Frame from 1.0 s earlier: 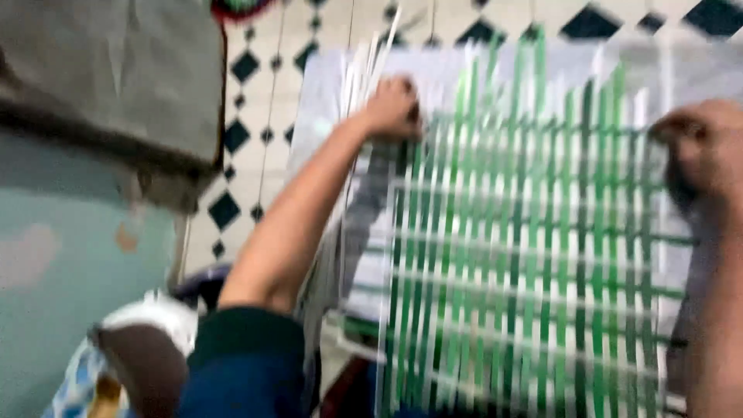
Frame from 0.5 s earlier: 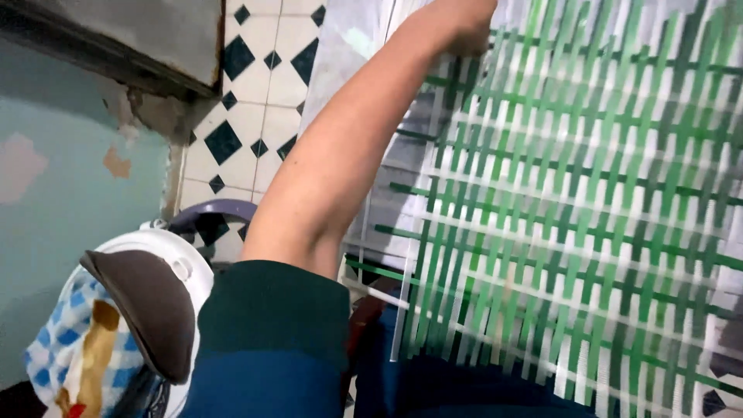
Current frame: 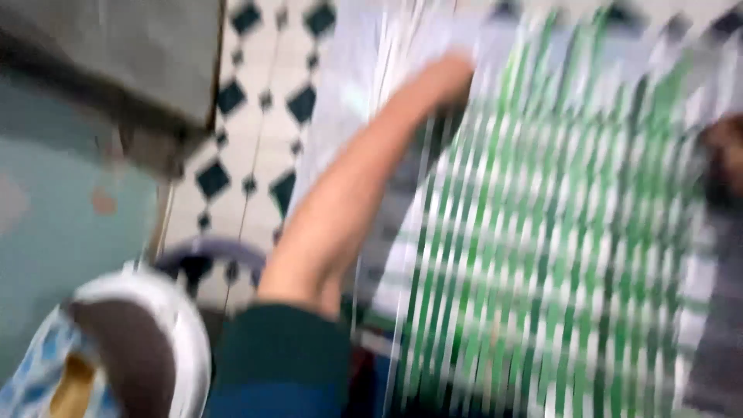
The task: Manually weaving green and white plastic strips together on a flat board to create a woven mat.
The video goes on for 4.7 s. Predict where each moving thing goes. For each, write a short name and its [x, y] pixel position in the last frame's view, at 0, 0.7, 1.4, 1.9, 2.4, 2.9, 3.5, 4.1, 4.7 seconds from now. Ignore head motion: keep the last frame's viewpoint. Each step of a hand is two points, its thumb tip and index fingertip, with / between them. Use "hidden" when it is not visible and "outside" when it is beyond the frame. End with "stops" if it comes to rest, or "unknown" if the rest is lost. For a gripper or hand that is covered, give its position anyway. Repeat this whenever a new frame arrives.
dark green plastic strip: [586, 125] [582, 112] [598, 108] [590, 109] [577, 107] [582, 113] [601, 115] [574, 120] [574, 115]
left hand: [458, 108]/[463, 100] [446, 92]/[459, 67] [466, 114]/[464, 89] [473, 115]/[469, 93] [471, 115]/[462, 96] [481, 114]/[466, 106] [602, 116]/[612, 97] [697, 174]/[694, 142] [700, 171]/[698, 134]
right hand: [701, 151]/[697, 157] [719, 131]/[712, 121] outside/[739, 121] [731, 119]/[725, 119] [707, 119]/[709, 113] [715, 127]/[706, 125] [725, 137]/[717, 137] [713, 135]/[718, 133] [715, 145]/[715, 136]

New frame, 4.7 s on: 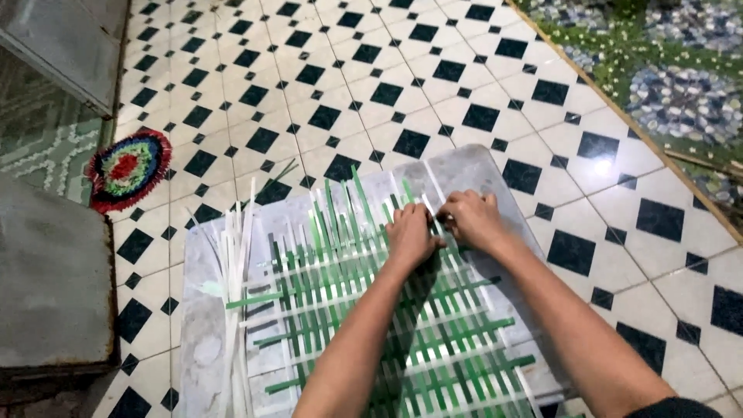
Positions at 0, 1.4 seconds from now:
right hand: [445, 223]/[442, 218] outside

